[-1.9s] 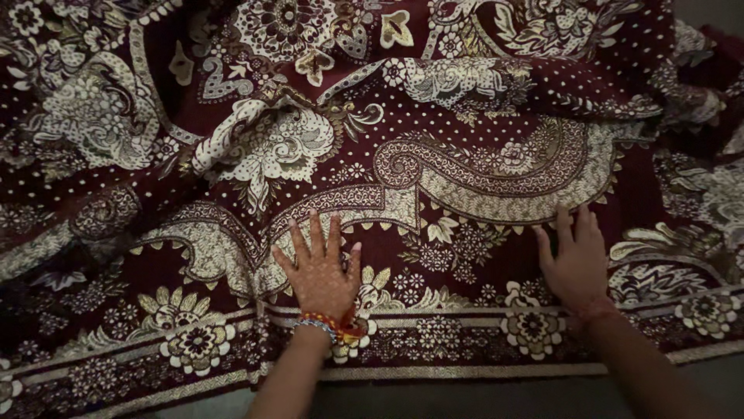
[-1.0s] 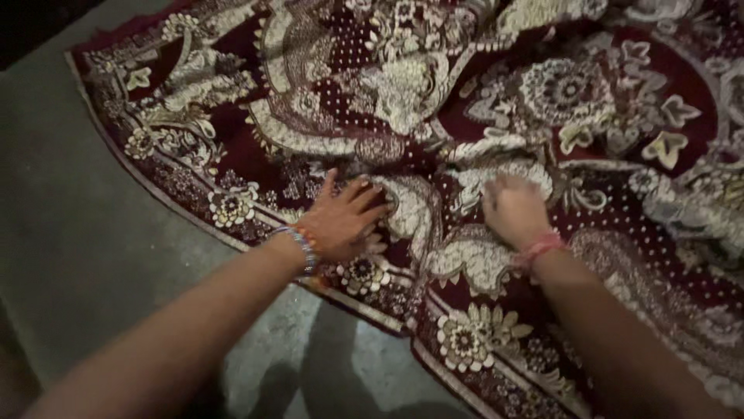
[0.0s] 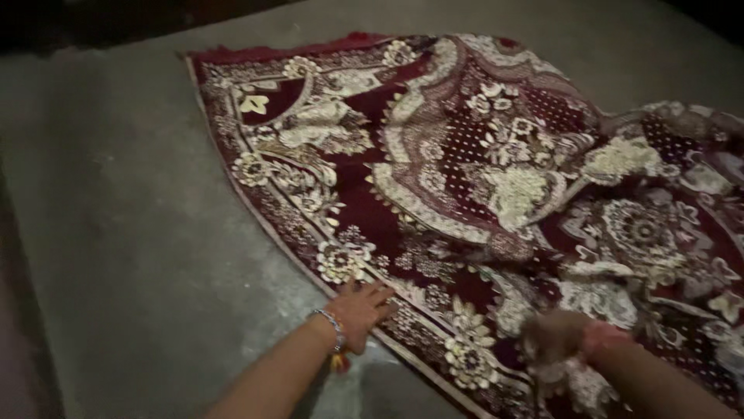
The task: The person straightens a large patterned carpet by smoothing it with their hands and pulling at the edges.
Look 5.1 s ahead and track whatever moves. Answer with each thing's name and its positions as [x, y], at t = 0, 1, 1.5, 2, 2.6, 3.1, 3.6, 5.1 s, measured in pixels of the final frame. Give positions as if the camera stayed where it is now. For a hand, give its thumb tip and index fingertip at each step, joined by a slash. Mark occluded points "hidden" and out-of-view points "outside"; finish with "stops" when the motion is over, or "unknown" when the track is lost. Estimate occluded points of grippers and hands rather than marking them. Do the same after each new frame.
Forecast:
maroon floral patterned carpet: [523, 221] [505, 221] [519, 237] [551, 257] [565, 276] [568, 279] [579, 288] [585, 322]
left hand: [356, 345]/[395, 307] [370, 306]/[371, 308] [358, 303]/[363, 303] [359, 310]/[360, 309] [349, 310]/[349, 309] [344, 310]/[341, 309] [340, 326]/[348, 315] [474, 382]/[496, 364]
right hand: [527, 360]/[531, 350] outside/[522, 387] outside/[514, 395] outside outside outside outside outside

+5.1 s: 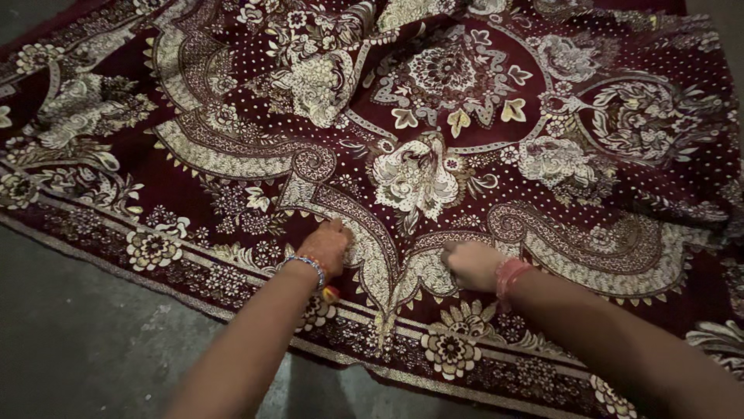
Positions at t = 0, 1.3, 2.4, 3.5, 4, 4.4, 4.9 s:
maroon floral patterned carpet: [401, 169] [408, 185] [417, 196] [434, 200] [455, 210] [469, 215] [466, 217]
left hand: [327, 265]/[346, 242] [352, 257]/[346, 219] [396, 242]/[387, 213] [421, 271]/[406, 240] [419, 280]/[402, 245] [420, 268]/[407, 240] [451, 292]/[457, 253]
right hand: [463, 267]/[453, 266] [475, 265]/[491, 239] [467, 255]/[480, 237] [493, 262]/[478, 250] [578, 288]/[599, 276] [653, 305]/[673, 300] outside

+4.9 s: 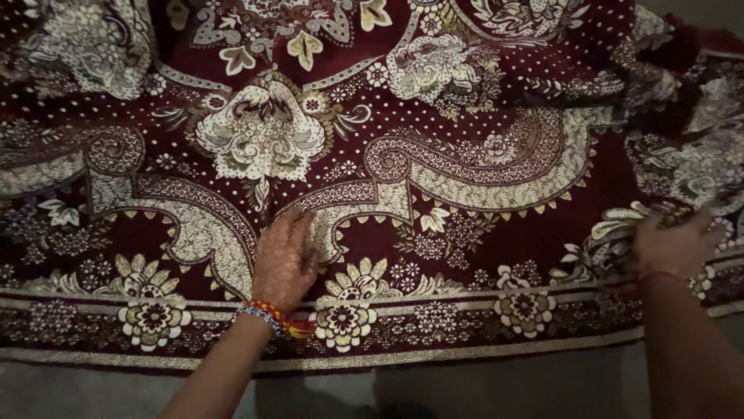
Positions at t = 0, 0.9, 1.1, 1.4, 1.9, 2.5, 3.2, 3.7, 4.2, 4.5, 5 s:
maroon floral patterned carpet: [331, 163] [426, 141] [435, 135] [434, 117] [413, 121] [433, 108] [467, 114] [459, 129] [488, 145] [516, 147] [531, 154]
left hand: [318, 256]/[311, 212] [484, 215]/[503, 182] [530, 249]/[554, 208] [553, 213]/[550, 192] [509, 149]/[496, 125] [475, 166]/[461, 174] [476, 168]/[463, 162] [550, 187]/[543, 183] [682, 195]/[647, 164] [656, 214]/[633, 169] [626, 231]/[617, 179]
right hand: [657, 223]/[711, 216] [668, 215]/[676, 208] [677, 236]/[678, 217] [639, 235]/[647, 239] [512, 267]/[524, 262] [589, 240]/[583, 249] outside outside outside outside outside

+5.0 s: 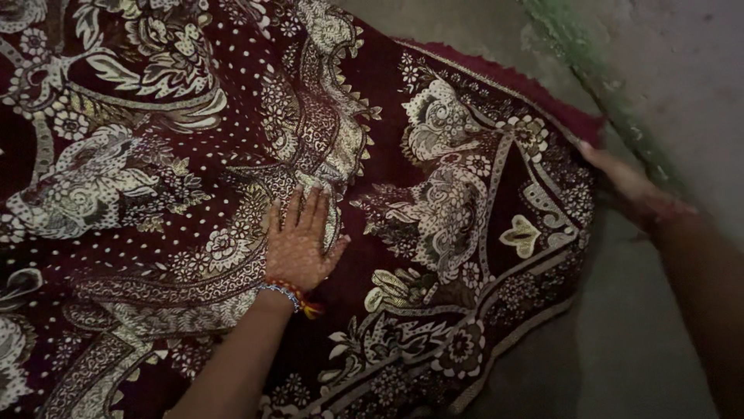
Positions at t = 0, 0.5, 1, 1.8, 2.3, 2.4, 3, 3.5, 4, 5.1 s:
maroon floral patterned carpet: [256, 198] [229, 202] [249, 193] [247, 181] [253, 193] [255, 192] [269, 206] [264, 208] [231, 199] [227, 207]
left hand: [348, 236]/[323, 191] [350, 237]/[324, 190] [349, 237]/[324, 192] [384, 251]/[365, 202] [386, 254]/[374, 203] [386, 255]/[374, 204] [389, 253]/[382, 202] [385, 260]/[378, 204] [360, 239]/[375, 218] [349, 272]/[340, 239]
right hand: [576, 153]/[595, 161] [511, 250]/[517, 209] [604, 209]/[604, 198] [646, 196]/[661, 177] [685, 199]/[731, 185] [678, 200]/[722, 187] [650, 227]/[687, 214] [648, 230]/[678, 212] [508, 263]/[539, 247] [432, 221]/[451, 186]

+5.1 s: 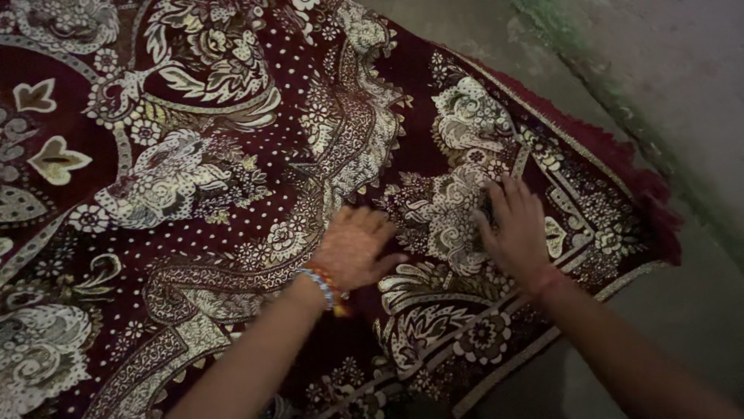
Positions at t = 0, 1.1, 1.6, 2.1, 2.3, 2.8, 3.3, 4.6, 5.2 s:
maroon floral patterned carpet: [285, 204] [332, 200] [316, 192] [291, 200] [292, 200] [317, 196] [323, 199] [239, 257] [222, 258]
left hand: [401, 260]/[388, 230] [476, 233]/[468, 186] [443, 242]/[443, 203] [432, 250]/[421, 213] [431, 257]/[418, 218] [432, 197]/[430, 161] [401, 167]/[383, 133] [258, 261]/[206, 232] [207, 243]/[186, 245]
right hand: [475, 211]/[491, 177] [609, 208]/[642, 203] [437, 243]/[430, 216] [550, 218]/[573, 201] [542, 211]/[571, 202] [443, 178]/[452, 146] [539, 173]/[566, 160] [405, 180]/[415, 155] [366, 139]/[376, 116]

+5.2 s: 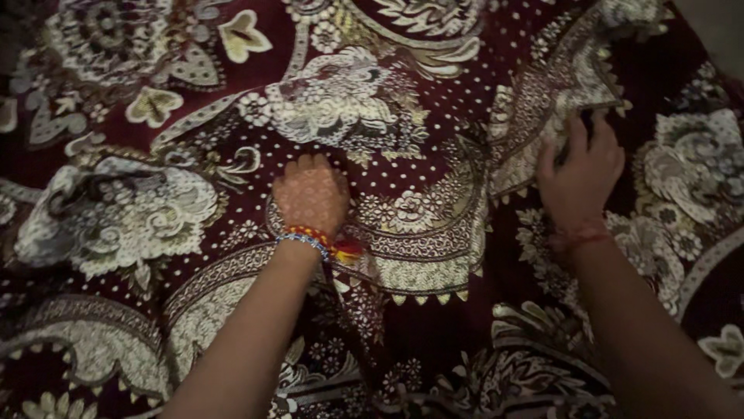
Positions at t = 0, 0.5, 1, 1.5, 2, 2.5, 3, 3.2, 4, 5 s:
maroon floral patterned carpet: [343, 198] [343, 209] [336, 216] [339, 215] [358, 218] [355, 217] [352, 217] [366, 215] [377, 220] [229, 265]
left hand: [337, 177]/[317, 169] [294, 186]/[284, 168] [275, 198]/[252, 171] [295, 190]/[280, 143] [421, 200]/[407, 162] [386, 178]/[367, 141] [383, 218]/[360, 181] [390, 238]/[362, 197] [477, 315]/[454, 250] [225, 335]/[243, 286]
right hand: [549, 140]/[575, 119] [552, 141]/[579, 110] [556, 140]/[582, 115] [509, 145]/[536, 113] [433, 161]/[440, 118] [523, 121]/[538, 87] [640, 207]/[682, 188] [657, 255]/[699, 243] [671, 228]/[716, 221] [266, 218]/[264, 185]

